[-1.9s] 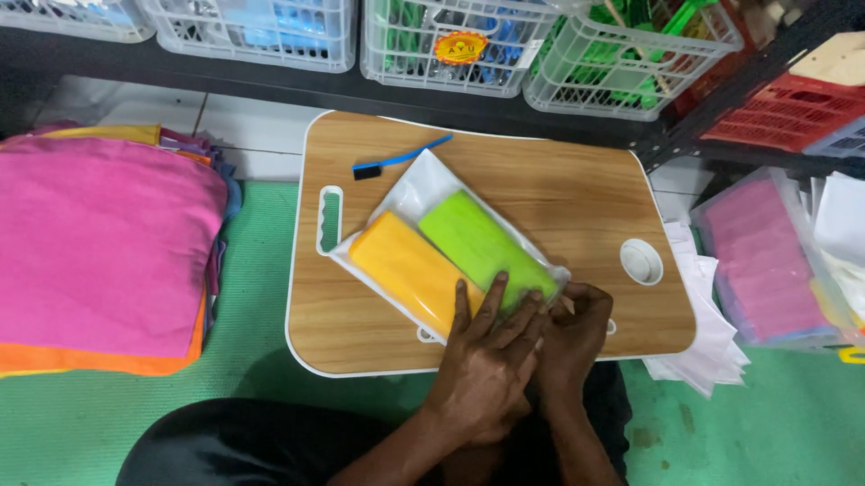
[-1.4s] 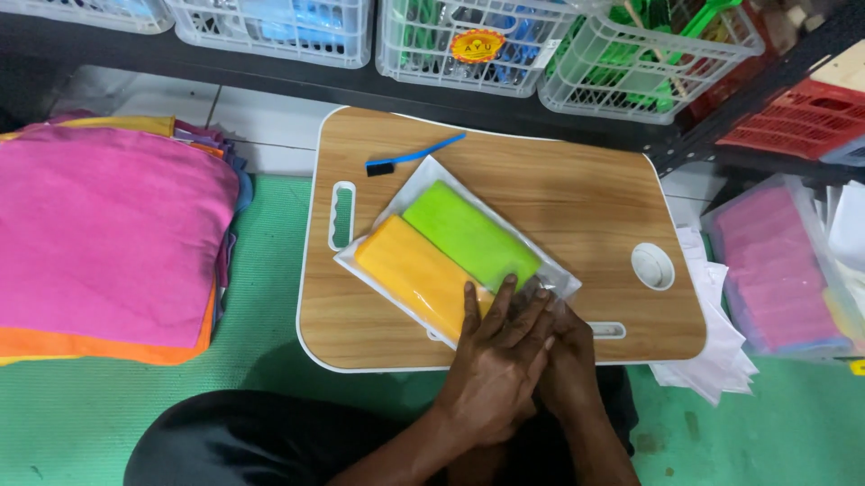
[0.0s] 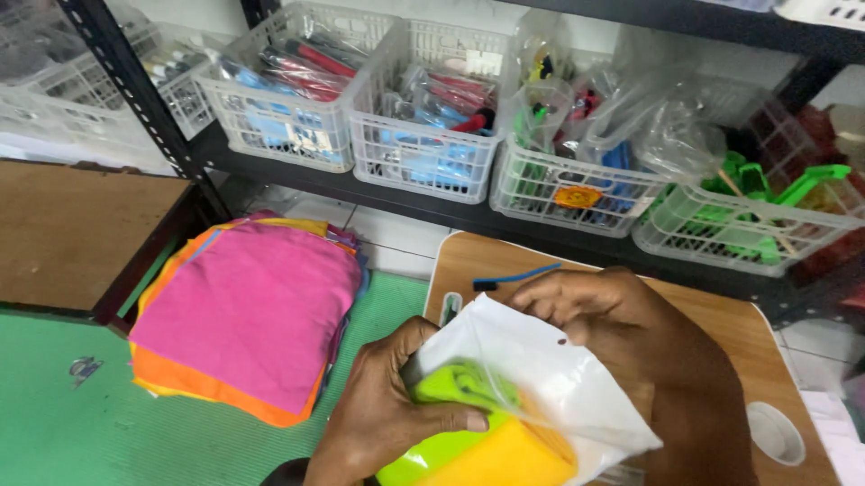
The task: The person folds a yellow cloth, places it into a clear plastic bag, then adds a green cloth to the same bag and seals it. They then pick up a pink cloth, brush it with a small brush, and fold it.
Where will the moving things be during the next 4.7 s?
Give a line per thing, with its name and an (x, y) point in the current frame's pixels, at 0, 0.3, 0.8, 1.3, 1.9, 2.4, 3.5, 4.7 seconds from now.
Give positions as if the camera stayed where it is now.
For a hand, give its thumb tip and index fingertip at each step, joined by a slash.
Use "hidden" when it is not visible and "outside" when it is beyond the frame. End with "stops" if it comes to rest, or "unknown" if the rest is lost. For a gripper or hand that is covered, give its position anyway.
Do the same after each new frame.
plastic bag with yellow and green cloths: (503, 412) (448, 348) (442, 353) (431, 353) (442, 350) (443, 350) (471, 360) (477, 361)
left hand: (488, 421)/(448, 374) (435, 327)/(392, 294) (386, 298)/(383, 290) (369, 289)/(368, 282) (387, 289)/(385, 277) (390, 288)/(381, 307) (436, 298)/(435, 301) (433, 295)/(438, 297)
right hand: (547, 331)/(517, 324) (514, 288)/(484, 257) (501, 303)/(482, 288) (494, 302)/(491, 304) (493, 293)/(491, 296) (480, 294)/(481, 290) (479, 303)/(472, 280) (451, 297)/(449, 298)

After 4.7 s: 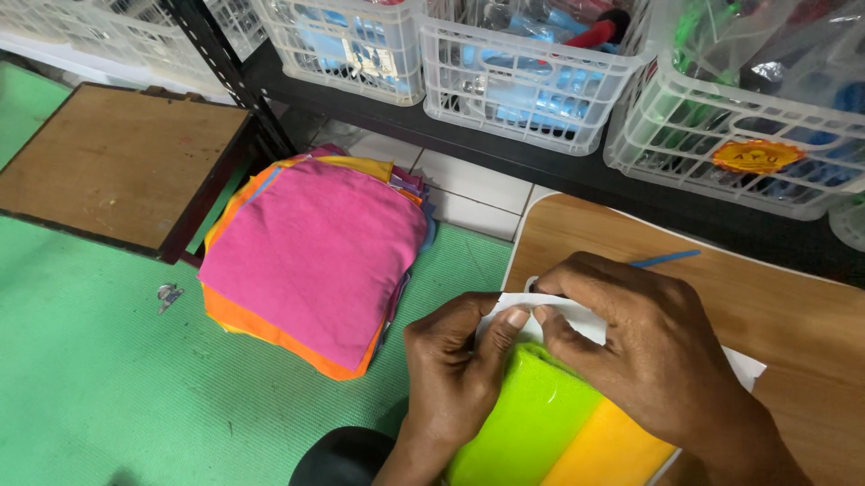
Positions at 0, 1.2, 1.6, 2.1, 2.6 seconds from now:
plastic bag with yellow and green cloths: (574, 421) (516, 389) (502, 377) (507, 369) (511, 364)
left hand: (517, 311)/(523, 309) (436, 287)/(439, 298) (399, 275)/(405, 283) (390, 273)/(402, 282) (393, 324)/(404, 264)
right hand: (542, 315)/(539, 313) (577, 308)/(572, 292) (594, 286)/(602, 286) (620, 267)/(617, 289) (646, 270)/(638, 302)

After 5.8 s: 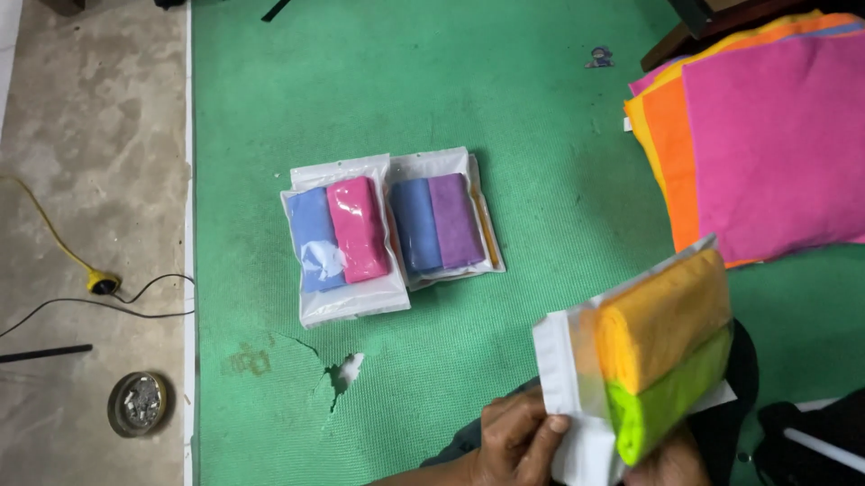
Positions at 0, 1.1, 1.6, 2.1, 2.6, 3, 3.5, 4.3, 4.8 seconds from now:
plastic bag with yellow and green cloths: (646, 364) (434, 218) (430, 198) (437, 210) stops
pink cloth: (784, 142) (784, 142) (784, 142) (784, 142) (784, 142) (784, 142) (809, 130) (771, 148) (768, 152)
left hand: (559, 419)/(564, 413) (472, 293)/(480, 297) (476, 218)/(463, 184) (486, 247)/(477, 215) (678, 258)/(683, 246) (694, 227)/(666, 213) (702, 222)/(678, 222) (734, 230)/(725, 234) (698, 180)/(700, 171)

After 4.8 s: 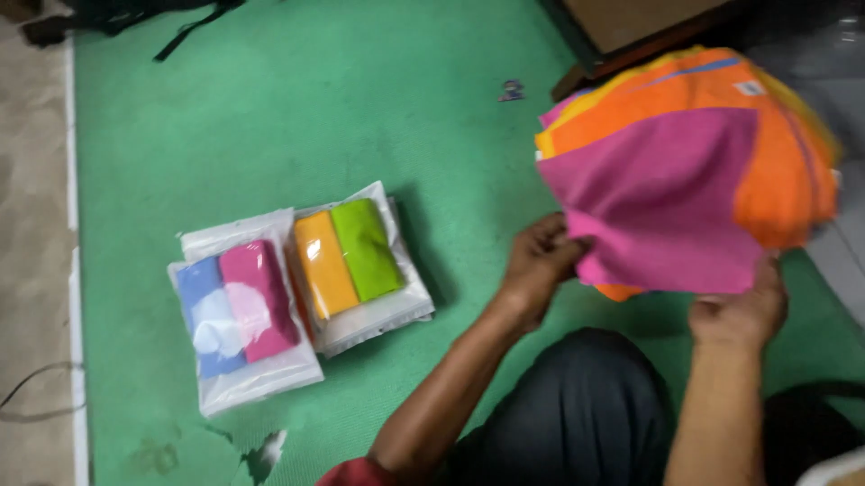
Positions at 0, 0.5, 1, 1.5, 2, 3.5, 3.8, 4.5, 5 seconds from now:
pink cloth: (662, 203) outside outside outside outside outside outside outside outside
left hand: (596, 240)/(597, 230) outside outside outside outside outside outside outside outside
right hand: (769, 249)/(758, 245) outside outside outside outside outside outside outside outside

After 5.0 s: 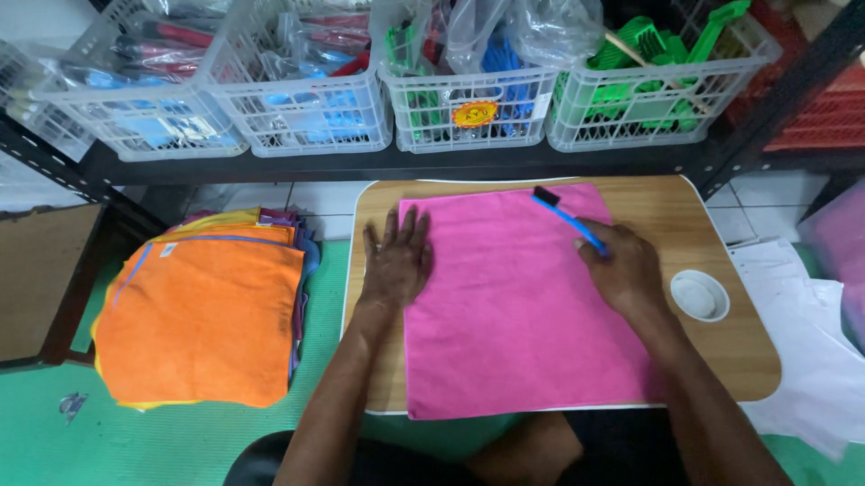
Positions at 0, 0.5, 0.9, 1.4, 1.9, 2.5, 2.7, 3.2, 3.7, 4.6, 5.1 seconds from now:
pink cloth: (514, 304) (531, 296) (509, 298) (522, 299) (523, 294) (522, 293) (517, 295) stops
small blue brush: (570, 221) (428, 229) (568, 204) (498, 214) (448, 238) (475, 244) (641, 240) (607, 245) (567, 252) (576, 270) (641, 275)
left hand: (429, 248)/(427, 213) (423, 237)/(411, 211) (422, 236)/(411, 209) (428, 234)/(414, 209) (423, 235)/(411, 209) (424, 234)/(410, 207) (426, 234)/(410, 207) (426, 230)/(408, 203) (427, 232)/(409, 205) (439, 274)/(431, 237) (436, 272)/(428, 237)
right hand: (579, 242)/(575, 222) (452, 253)/(443, 240) (580, 233)/(570, 219) (523, 238)/(521, 237) (481, 272)/(475, 256) (507, 277)/(503, 264) (634, 266)/(633, 263) (611, 274)/(620, 280) (587, 288)/(576, 271) (597, 314)/(588, 294) (647, 312)/(642, 295)

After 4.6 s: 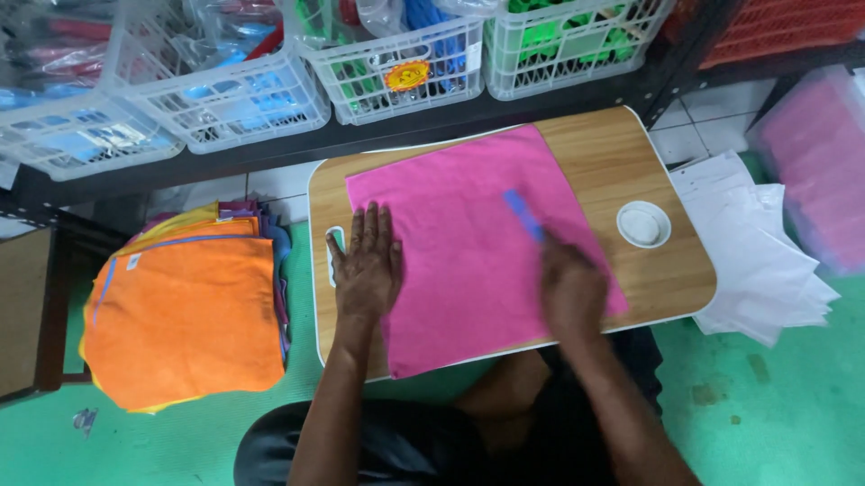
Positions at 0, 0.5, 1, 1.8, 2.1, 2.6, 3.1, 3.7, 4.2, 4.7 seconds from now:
pink cloth: (476, 247) (470, 249) (471, 246) (468, 251) (469, 240) (472, 229) (470, 238) (469, 238) (472, 240) (451, 245)
small blue brush: (527, 220) (588, 216) (627, 225) (574, 251) (565, 233) (436, 264) (457, 274) (486, 300) (562, 302) (545, 295)
left hand: (400, 242)/(387, 207) (396, 242)/(384, 208) (395, 240)/(380, 206) (406, 250)/(398, 208) (468, 202)/(464, 168) (421, 277)/(404, 241) (420, 282)/(405, 245) (422, 281)/(403, 245) (423, 285)/(401, 242) (412, 348)/(409, 332)
right hand: (552, 257)/(542, 239) (596, 249)/(591, 234) (630, 262)/(625, 238) (599, 279)/(589, 255) (590, 256)/(580, 235) (468, 291)/(456, 269) (493, 299)/(480, 278) (518, 333)/(509, 315) (601, 339)/(590, 310) (585, 324)/(573, 304)

